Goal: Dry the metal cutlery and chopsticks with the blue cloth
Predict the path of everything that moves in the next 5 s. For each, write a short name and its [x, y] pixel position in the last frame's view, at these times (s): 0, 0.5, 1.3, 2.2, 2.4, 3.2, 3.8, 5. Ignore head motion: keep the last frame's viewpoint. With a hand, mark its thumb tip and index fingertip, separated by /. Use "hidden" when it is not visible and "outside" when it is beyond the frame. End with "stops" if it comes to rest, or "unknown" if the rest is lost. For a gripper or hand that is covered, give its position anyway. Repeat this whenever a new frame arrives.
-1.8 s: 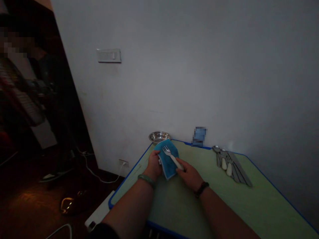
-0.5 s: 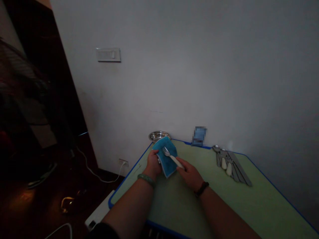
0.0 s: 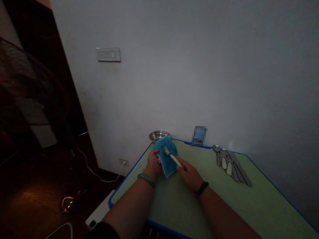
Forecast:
white-handled metal fork: [172, 156] [172, 156] [172, 155] [175, 157] [175, 156] [180, 159] [188, 157] [232, 161]
left hand: [161, 150]/[170, 149] [161, 150]/[170, 149] [160, 150]/[169, 148] [158, 149]/[166, 148] stops
right hand: [177, 167]/[176, 157] [177, 168]/[176, 157] [178, 166]/[178, 156] [184, 160]/[183, 167] [186, 159]/[183, 160] [188, 167]/[187, 161] [195, 163]/[194, 159] [228, 162]/[230, 166]

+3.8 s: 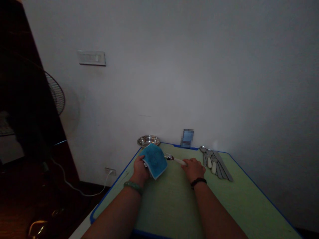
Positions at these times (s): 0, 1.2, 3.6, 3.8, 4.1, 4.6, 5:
blue cloth: [154, 161] [155, 161] hidden [141, 161] [142, 161] [153, 163] [155, 164]
white-handled metal fork: [176, 160] [216, 161] [214, 164] stops
right hand: [183, 165]/[183, 161] [213, 162]/[215, 165] [151, 162]/[149, 158] [150, 162]/[148, 159] [153, 158]/[153, 158] [165, 160]/[166, 160] [169, 161]/[170, 164]

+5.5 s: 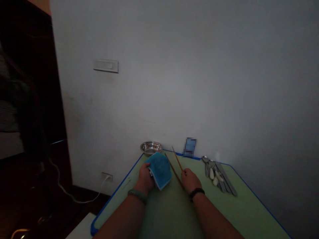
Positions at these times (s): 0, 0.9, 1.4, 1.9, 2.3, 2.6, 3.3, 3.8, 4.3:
blue cloth: [159, 169] [162, 168] [157, 163] [153, 162] stops
wooden chopstick: [179, 163] [165, 167] [162, 167] [163, 168] [165, 167] [164, 167] [164, 166] [163, 167] [161, 166]
left hand: [152, 163]/[156, 161] [157, 164]/[163, 159] [150, 160]/[154, 157] [144, 160]/[149, 154] [144, 160]/[149, 154] [145, 160]/[149, 156] stops
right hand: [183, 171]/[181, 174] [173, 176]/[169, 172] [173, 178]/[172, 177] [175, 175]/[173, 177] [178, 175]/[177, 176] [178, 177]/[176, 177] [178, 175]/[174, 175] [179, 179]/[176, 175] [177, 175]/[173, 173]

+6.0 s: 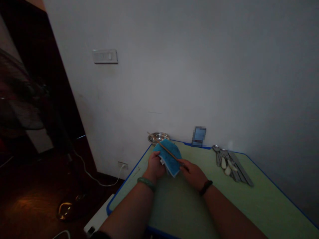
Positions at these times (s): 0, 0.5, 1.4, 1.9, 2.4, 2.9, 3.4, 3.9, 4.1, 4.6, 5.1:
blue cloth: [168, 157] [169, 157] [164, 154] [166, 154] [163, 154] [163, 154] [162, 153] stops
wooden chopstick: [169, 153] [170, 153] [167, 154] [175, 156] [176, 157] [177, 158] [178, 157] [177, 157] [177, 157] [176, 157] [182, 156]
left hand: [162, 152]/[168, 148] [162, 151]/[167, 148] [157, 151]/[161, 146] [158, 151]/[160, 148] [156, 151]/[160, 147] [156, 151]/[159, 148] [155, 151]/[158, 149] [153, 150]/[157, 146] stops
right hand: [181, 167]/[177, 160] [182, 167]/[178, 162] [185, 164]/[182, 166] [194, 164]/[192, 167] [197, 168]/[194, 166] [198, 168]/[195, 166] [200, 166]/[198, 168] [200, 165]/[198, 167] [199, 165]/[197, 167] [198, 167]/[195, 164] [205, 165]/[203, 164]

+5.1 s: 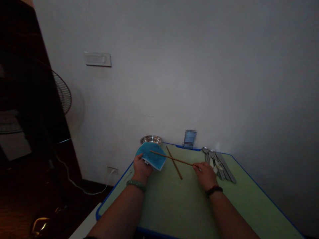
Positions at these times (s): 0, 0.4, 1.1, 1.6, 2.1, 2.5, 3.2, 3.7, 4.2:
wooden chopstick: [173, 159] [210, 155] [231, 169] [228, 170] stops
wooden chopstick: [174, 163] [174, 163] [174, 163] [174, 163] [174, 163] [174, 163] [174, 162] [173, 157] [161, 160]
left hand: [145, 153]/[148, 147] [145, 153]/[149, 146] [146, 153]/[149, 148] [146, 153]/[149, 148] [146, 152]/[149, 147] [146, 153]/[149, 149] [146, 153]/[146, 155] [147, 153]/[149, 151] [146, 152]/[150, 150]
right hand: [195, 166]/[193, 166] [217, 162]/[216, 162] [238, 175]/[235, 174] [236, 176]/[235, 175] [232, 170]/[233, 167] [181, 166]/[183, 166] [183, 169]/[183, 172] [181, 164]/[179, 167] [175, 169]/[174, 171]

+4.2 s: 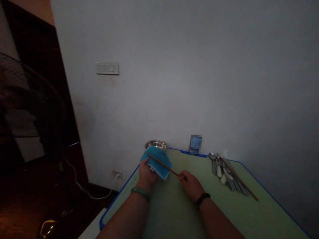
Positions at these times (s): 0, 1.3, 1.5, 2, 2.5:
left hand: [151, 158]/[154, 156] [148, 156]/[157, 153] [149, 156]/[157, 154] [153, 157]/[161, 155] [155, 160]/[162, 158]

